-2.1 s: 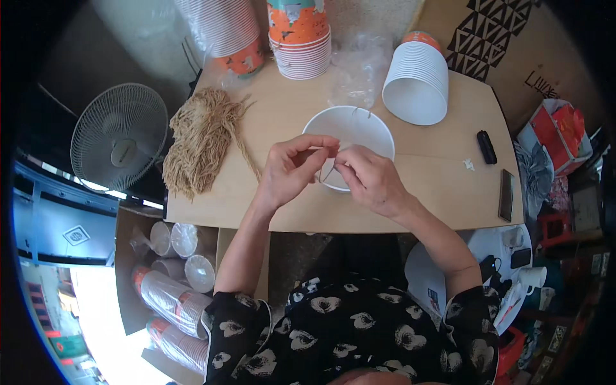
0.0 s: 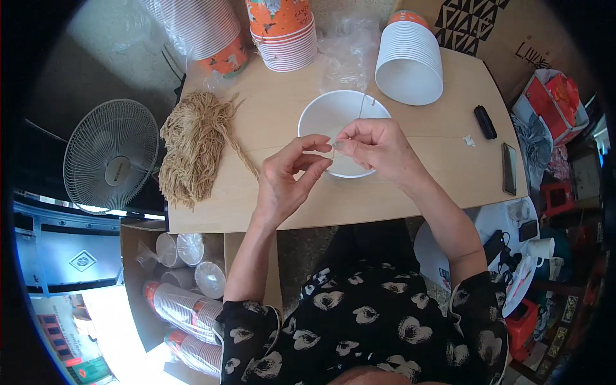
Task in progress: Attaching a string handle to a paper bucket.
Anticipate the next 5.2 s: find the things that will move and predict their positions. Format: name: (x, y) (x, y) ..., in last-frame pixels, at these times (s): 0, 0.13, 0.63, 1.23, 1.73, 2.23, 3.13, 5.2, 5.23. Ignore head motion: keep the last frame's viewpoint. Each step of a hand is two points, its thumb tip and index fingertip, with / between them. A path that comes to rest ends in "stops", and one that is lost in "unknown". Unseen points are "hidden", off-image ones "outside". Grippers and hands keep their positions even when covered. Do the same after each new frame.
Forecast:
left hand: (327, 163)/(324, 142) (327, 164)/(323, 137) (325, 162)/(313, 137) (322, 159)/(318, 152) (321, 160)/(320, 154) (322, 156)/(316, 141) (320, 162)/(321, 151) (325, 158)/(320, 137) (325, 157)/(320, 137)
right hand: (338, 144)/(337, 146) (336, 144)/(335, 146) (329, 148)/(332, 153) (327, 147)/(333, 156) (335, 136)/(329, 133) (341, 162)/(342, 149) (333, 159)/(336, 157) (339, 154)/(336, 148) (338, 154)/(336, 148)

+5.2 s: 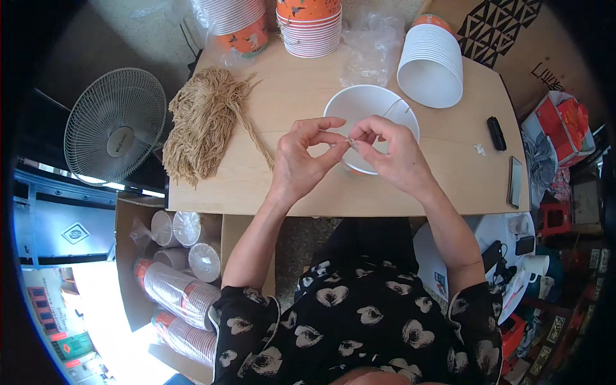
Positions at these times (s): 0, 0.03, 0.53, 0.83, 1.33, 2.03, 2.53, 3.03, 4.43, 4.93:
left hand: (344, 146)/(341, 124) (344, 146)/(340, 124) (342, 146)/(341, 140) (343, 147)/(339, 142) (344, 149)/(343, 144) (346, 153)/(341, 135) (344, 148)/(343, 140) (344, 146)/(341, 141) (346, 151)/(344, 147) (350, 146)/(347, 139)
right hand: (358, 144)/(356, 138) (357, 144)/(355, 138) (357, 143)/(354, 139) (353, 144)/(351, 139) (356, 139)/(355, 140) (355, 138)/(355, 142) (355, 137)/(354, 142) (355, 141)/(354, 141) (362, 127)/(361, 134) (360, 142)/(360, 139)

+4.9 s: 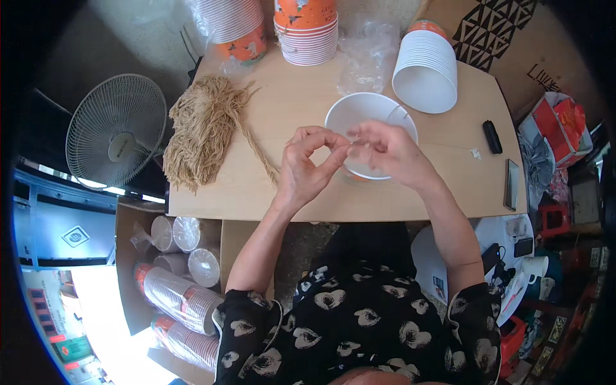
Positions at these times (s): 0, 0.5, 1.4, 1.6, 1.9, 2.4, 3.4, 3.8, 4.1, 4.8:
orange and white paper bucket: (371, 130) (371, 130) (363, 177) (362, 175) (322, 106) outside (306, 9) stops
orange and white paper bucket: (424, 90) (424, 90) (424, 90) (424, 90) (424, 90) (424, 90) (424, 91) (428, 92) (425, 98) (397, 170)
piece of tan string: (352, 144) (376, 159) (341, 181) (320, 138) (304, 54) outside hidden hidden hidden hidden
left hand: (346, 152)/(344, 146) (345, 167)/(342, 160) (337, 140)/(338, 136) (310, 138)/(314, 125) (249, 129)/(301, 113) outside (394, 82)/(389, 72) (397, 83)/(392, 80) (398, 87)/(393, 81) (361, 165)/(364, 142)
right hand: (356, 148)/(355, 145) (405, 156)/(404, 161) (380, 153)/(380, 143) (378, 130)/(376, 124) (363, 58)/(356, 45) outside (447, 106)/(455, 110) (453, 103)/(458, 107) (447, 117)/(454, 112) (411, 219)/(441, 155)

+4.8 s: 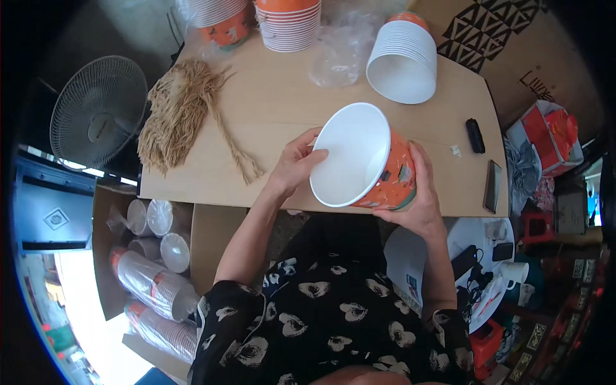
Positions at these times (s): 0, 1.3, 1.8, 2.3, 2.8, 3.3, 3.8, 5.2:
orange and white paper bucket: (362, 159) (348, 179) (348, 180) (372, 150) (365, 148) stops
piece of tan string: hidden hidden hidden hidden hidden hidden (243, 170) (321, 224)
left hand: (326, 153)/(331, 130) (323, 147)/(324, 141) (317, 153)/(318, 153) (253, 208)/(254, 201) (250, 168)/(252, 163) (245, 176)/(245, 170) (246, 174)/(247, 170) (347, 242)/(348, 233)

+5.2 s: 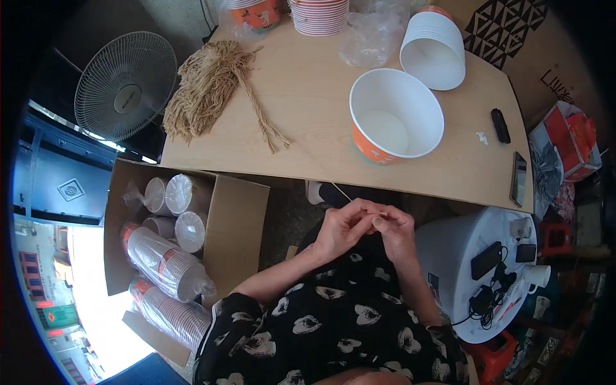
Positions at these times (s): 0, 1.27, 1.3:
piece of tan string: (348, 198) (395, 206) (396, 206)
left hand: (375, 218)/(376, 209) (388, 210)/(405, 195) (388, 210)/(404, 197)
right hand: (376, 218)/(372, 211) (399, 210)/(394, 223) (399, 211)/(394, 223)

